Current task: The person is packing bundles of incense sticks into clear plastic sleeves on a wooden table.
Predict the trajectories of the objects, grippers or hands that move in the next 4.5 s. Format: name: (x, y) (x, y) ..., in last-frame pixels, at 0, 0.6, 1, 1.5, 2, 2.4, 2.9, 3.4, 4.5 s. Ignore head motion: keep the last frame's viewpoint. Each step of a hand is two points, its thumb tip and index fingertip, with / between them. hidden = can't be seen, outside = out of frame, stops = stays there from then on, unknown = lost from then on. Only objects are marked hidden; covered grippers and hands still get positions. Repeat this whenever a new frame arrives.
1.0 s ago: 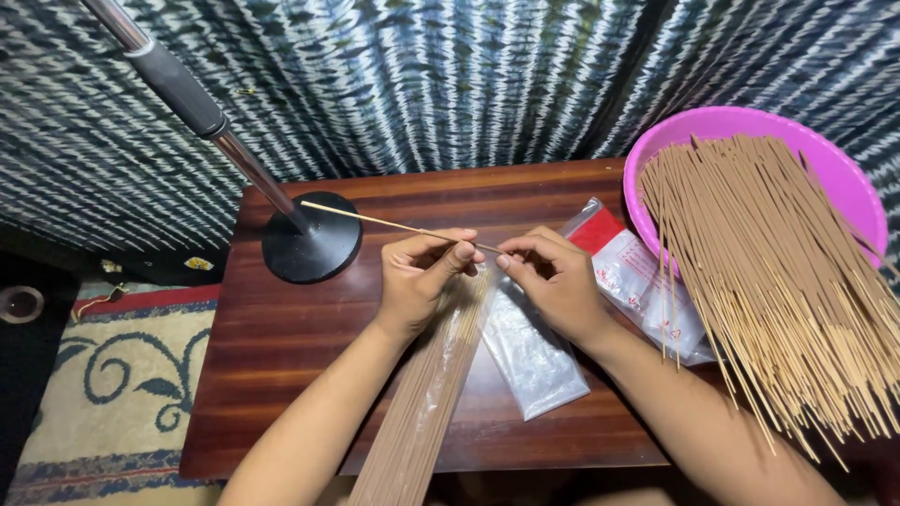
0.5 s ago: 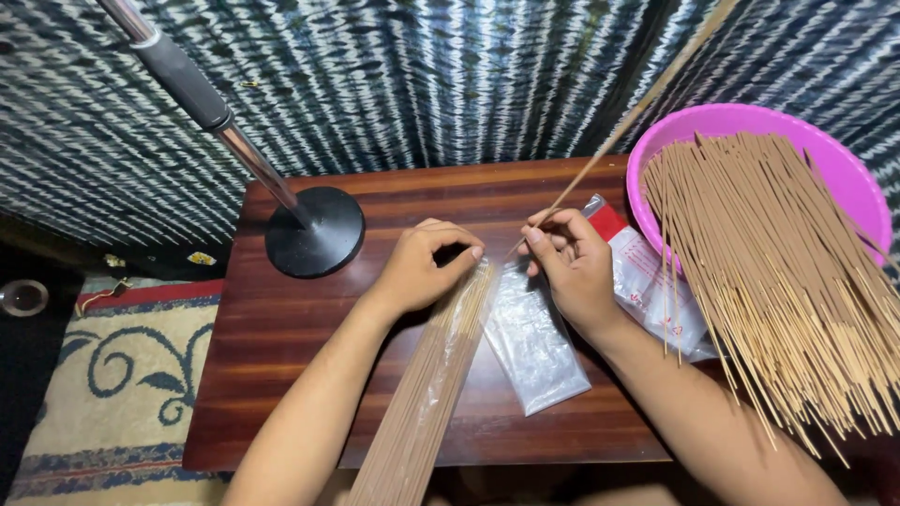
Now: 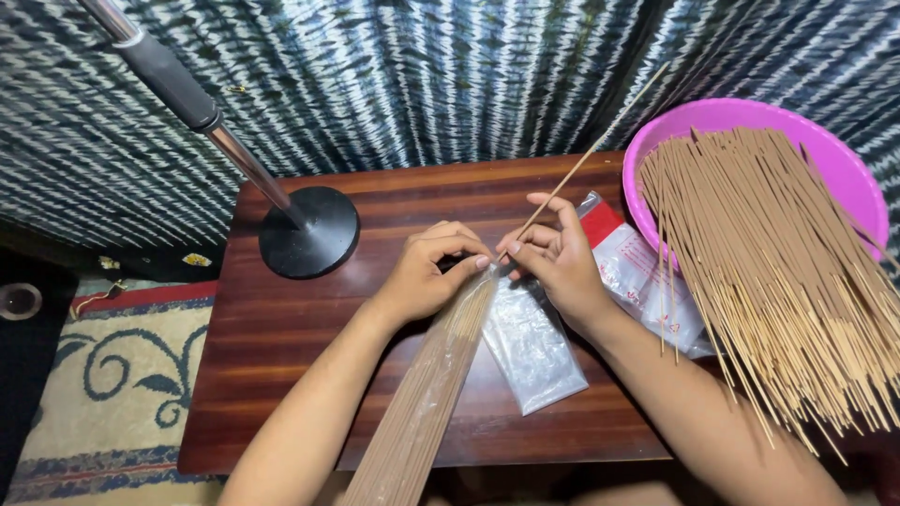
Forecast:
single incense stick: (579, 164) (554, 171) (560, 187) (561, 192) (543, 213) (550, 208) (535, 218) hidden hidden
clear sleeve filled with incense sticks: (425, 389) (425, 387) (425, 389) (428, 384) (429, 384) (433, 381) (432, 379) (427, 380) (422, 202)
left hand: (486, 260)/(489, 260) (490, 261)/(494, 263) (491, 263)/(495, 264) (496, 268)/(500, 268) (496, 269)/(500, 269) (498, 269)/(501, 272) (497, 264)/(502, 268) (482, 240)/(486, 242) (440, 198)/(414, 170)
right hand: (511, 243)/(530, 196) (516, 237)/(524, 199) (540, 218)/(565, 173) (547, 215)/(557, 179) (526, 241)/(580, 169) (536, 224)/(594, 162) (532, 226)/(570, 167) (495, 259)/(483, 239) (497, 266)/(500, 211)

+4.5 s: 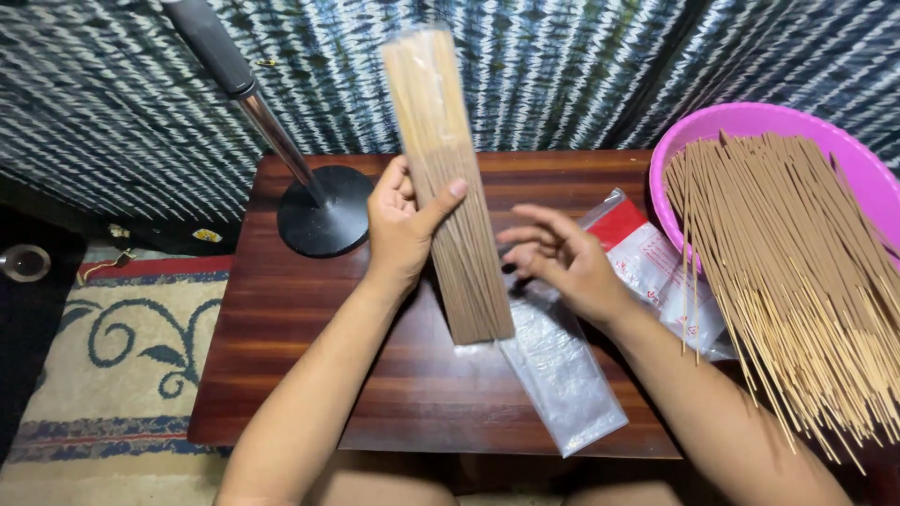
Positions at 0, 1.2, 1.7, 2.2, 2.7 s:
clear sleeve filled with incense sticks: (449, 190) (444, 174) (486, 213) (503, 243) (505, 248)
left hand: (467, 186)/(441, 156) (517, 246)/(506, 215) (458, 207)/(468, 200) (468, 221)/(485, 204) (465, 224)/(489, 208)
right hand: (519, 260)/(524, 204) (505, 275)/(496, 272) (527, 254)/(530, 240) (567, 274)/(588, 222) (604, 270)/(619, 195)

